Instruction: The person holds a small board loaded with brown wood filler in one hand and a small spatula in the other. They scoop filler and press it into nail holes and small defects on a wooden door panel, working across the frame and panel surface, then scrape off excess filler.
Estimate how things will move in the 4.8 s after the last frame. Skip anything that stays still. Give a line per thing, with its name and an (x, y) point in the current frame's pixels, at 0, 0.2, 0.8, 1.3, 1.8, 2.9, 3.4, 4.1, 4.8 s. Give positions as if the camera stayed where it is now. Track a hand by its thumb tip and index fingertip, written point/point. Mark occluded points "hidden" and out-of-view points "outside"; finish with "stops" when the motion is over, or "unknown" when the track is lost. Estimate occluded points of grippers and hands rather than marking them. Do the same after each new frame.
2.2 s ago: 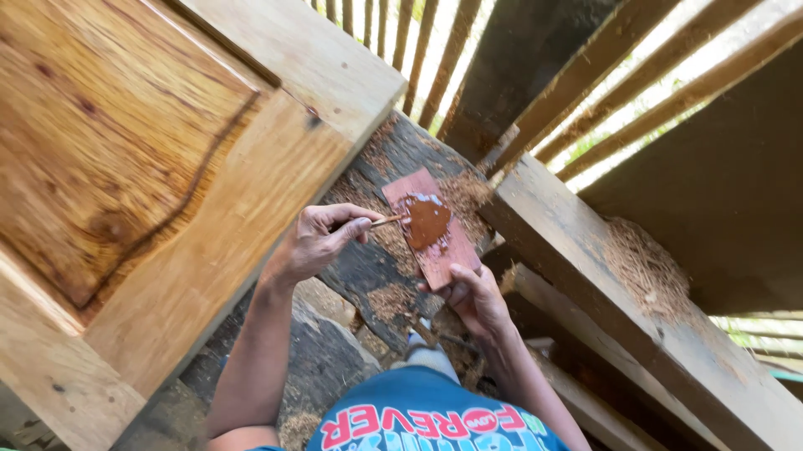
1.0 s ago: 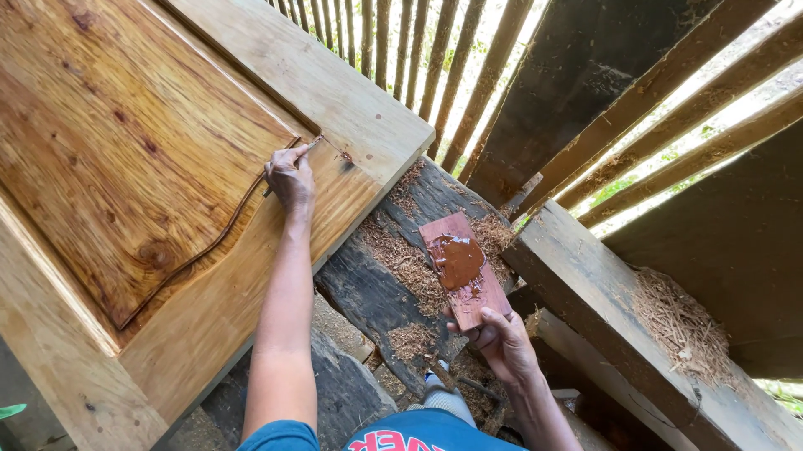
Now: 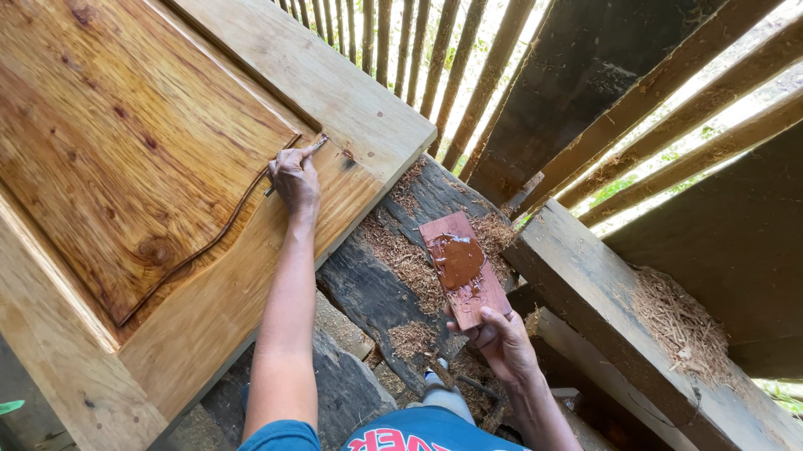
small thin stick spatula: (296, 165) (297, 165) (297, 165) (297, 163) (298, 164) (296, 158) (297, 159) (300, 148) (330, 155)
left hand: (308, 155)/(311, 152) (310, 155)/(312, 151) (308, 151)/(311, 148) (307, 153)/(313, 150) (308, 153)/(314, 150) (308, 145)/(314, 145) (305, 146)/(312, 144) (312, 134)/(315, 133) (338, 153)/(342, 145)

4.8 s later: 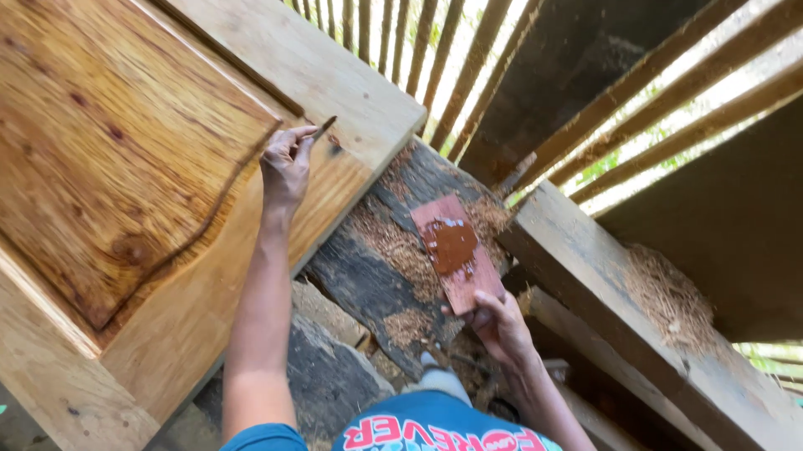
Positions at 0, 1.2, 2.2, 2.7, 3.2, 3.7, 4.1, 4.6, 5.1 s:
small reddish wooden board with brown filler: (458, 253) (499, 283) hidden hidden (509, 268) stops
small thin stick spatula: (306, 143) (405, 268) (286, 155) (286, 135) (290, 143) (291, 147) (285, 144) (292, 150) (306, 149)
left hand: (315, 141)/(319, 131) (419, 264)/(429, 259) (300, 142)/(300, 135) (310, 124)/(311, 119) (311, 129)/(314, 125) (308, 132)/(312, 131) (304, 131)/(306, 126) (309, 137)/(313, 133) (328, 137)/(332, 135)
right hand: (477, 291)/(470, 283) (532, 330)/(515, 297) unknown

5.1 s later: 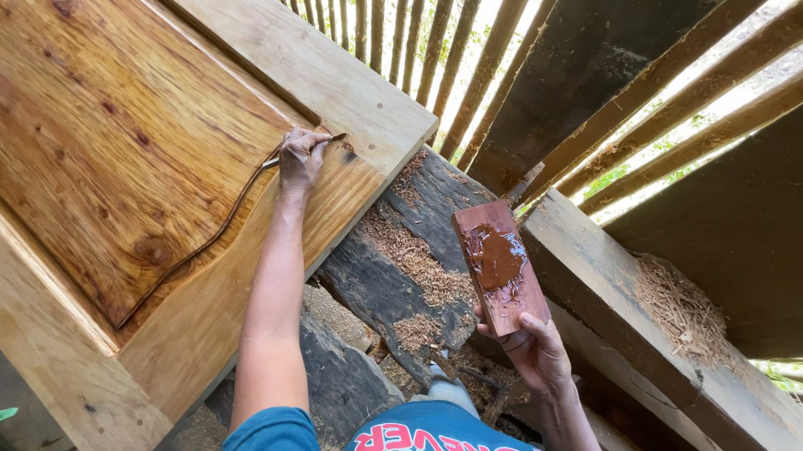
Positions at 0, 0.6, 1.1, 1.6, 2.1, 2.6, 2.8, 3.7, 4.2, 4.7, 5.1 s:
small reddish wooden board with brown filler: (501, 267) (497, 267) (502, 267) (499, 268) (497, 267) (494, 267) (487, 259) (478, 313) (440, 329) (476, 334) (487, 317)
small thin stick spatula: (305, 150) (312, 162) (307, 143) (315, 156) (304, 159) (320, 172) (346, 202) (381, 352) (318, 353) (255, 336) (269, 251)
left hand: (326, 138)/(329, 137) (332, 153)/(337, 150) (331, 136)/(333, 133) (338, 151)/(342, 149) (321, 147)/(323, 144) (335, 165)/(338, 161) (363, 200)/(367, 191) (391, 345)/(393, 336) (326, 354)/(327, 341) (260, 337)/(253, 321) (277, 237)/(276, 227)
right hand: (522, 320)/(507, 283) (518, 318)/(505, 281) (521, 320)/(508, 282) (520, 318)/(506, 283) (517, 320)/(505, 281) (514, 317)/(500, 279) (506, 308)/(496, 279) (498, 361)/(486, 350) (469, 385)/(469, 365) (503, 381)/(498, 367) (514, 367)/(497, 327)

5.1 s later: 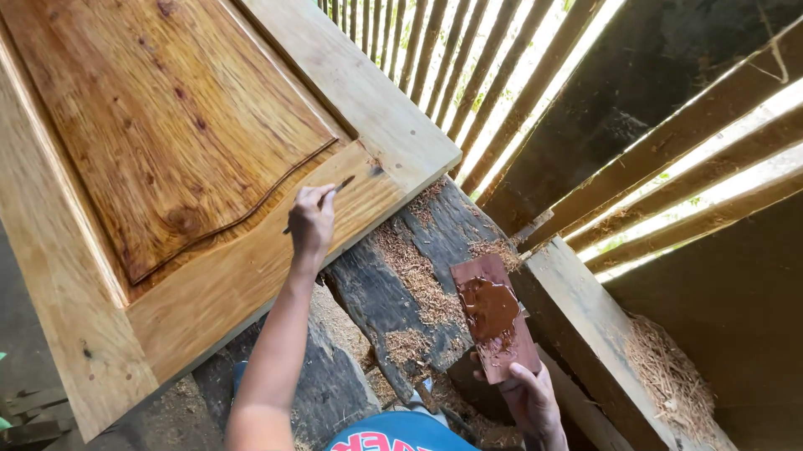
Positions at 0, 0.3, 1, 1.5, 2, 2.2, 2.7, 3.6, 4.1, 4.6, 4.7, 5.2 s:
small reddish wooden board with brown filler: (496, 318) (503, 305) (499, 297) (501, 300) (504, 304) (503, 305) (505, 305) (491, 268) (494, 284) (494, 289) stops
small thin stick spatula: (320, 203) (337, 177) (347, 189) (349, 184) (346, 183) (345, 187) (349, 180) (425, 247) (410, 272) (431, 263) (436, 262) (435, 254)
left hand: (331, 194)/(333, 185) (349, 164)/(354, 161) (358, 176)/(363, 175) (364, 171)/(369, 173) (359, 174)/(365, 173) (356, 172)/(360, 171) (360, 168)/(365, 164) (431, 251)/(435, 239) (424, 270)/(434, 263) (439, 267)/(444, 252) (439, 267)/(446, 256) (432, 264)/(439, 253)
right hand: (512, 368)/(503, 332) (517, 353)/(509, 319) (514, 343)/(504, 309) (519, 348)/(509, 315) (521, 352)/(511, 320) (520, 354)/(510, 321) (521, 354)/(511, 321) (503, 312)/(499, 299) (510, 327)/(500, 301) (512, 336)/(506, 311) stops

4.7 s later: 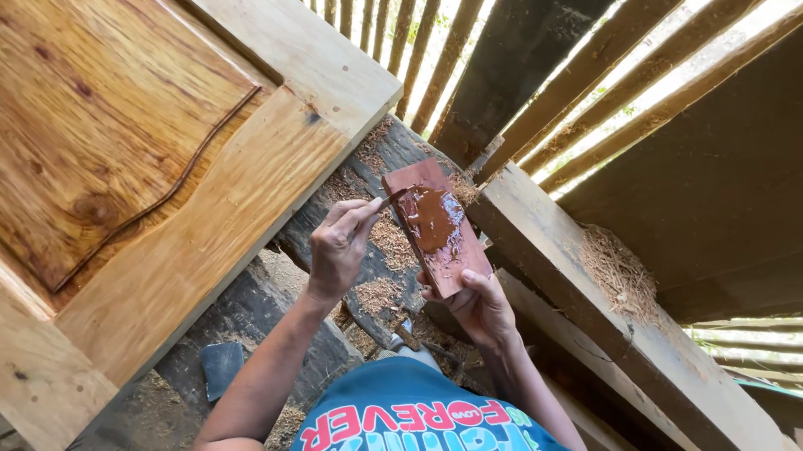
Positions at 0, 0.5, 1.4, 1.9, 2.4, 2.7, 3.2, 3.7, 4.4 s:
small reddish wooden board with brown filler: (438, 227) (442, 228) (466, 232) (471, 229) (472, 228) (471, 229) (471, 228) (463, 222) (418, 234)
small thin stick spatula: (373, 212) (369, 203) (248, 138) (258, 137) (262, 141) (259, 141) (268, 145) (278, 161) (338, 341)
left hand: (378, 216)/(381, 204) (369, 215)/(373, 201) (259, 125)/(260, 119) (272, 123)/(275, 123) (272, 127)/(276, 127) (270, 126)/(273, 127) (276, 131)/(280, 131) (292, 150)/(298, 149) (344, 346)/(346, 332)
right hand: (462, 272)/(453, 249) (467, 273)/(454, 253) (486, 281)/(471, 253) (489, 278)/(476, 247) (490, 278)/(478, 248) (488, 279)/(477, 249) (489, 278)/(477, 249) (485, 272)/(471, 243) (451, 272)/(444, 271)

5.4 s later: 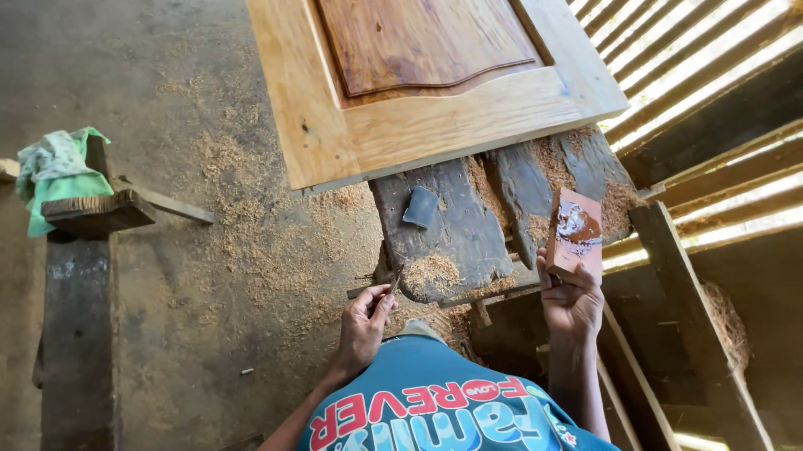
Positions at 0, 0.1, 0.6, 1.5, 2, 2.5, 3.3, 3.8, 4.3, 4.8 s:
small reddish wooden board with brown filler: (576, 237) (573, 238) (559, 211) (499, 194) (448, 157) (470, 114) (424, 124) (399, 105) (375, 84) (340, 88)
small thin stick spatula: (388, 294) (389, 295) (409, 292) (126, 230) (185, 176) (212, 72) (278, 1) outside (375, 22) (380, 6)
left hand: (390, 301)/(396, 291) (392, 302)/(399, 294) (412, 299)/(415, 289) (128, 236)/(121, 229) (189, 181)/(190, 168) (216, 75)/(220, 71) (280, 4)/(289, 1) outside (375, 22)/(376, 22) (387, 14)/(390, 12)
right hand: (579, 267)/(561, 253) (578, 268)/(559, 258) (566, 253)/(561, 256) (485, 223)/(493, 215) (435, 187)/(439, 185) (451, 143)/(461, 138) (388, 135)/(413, 141) (362, 110)/(387, 120) (335, 81)/(364, 96) (299, 78)/(326, 97)

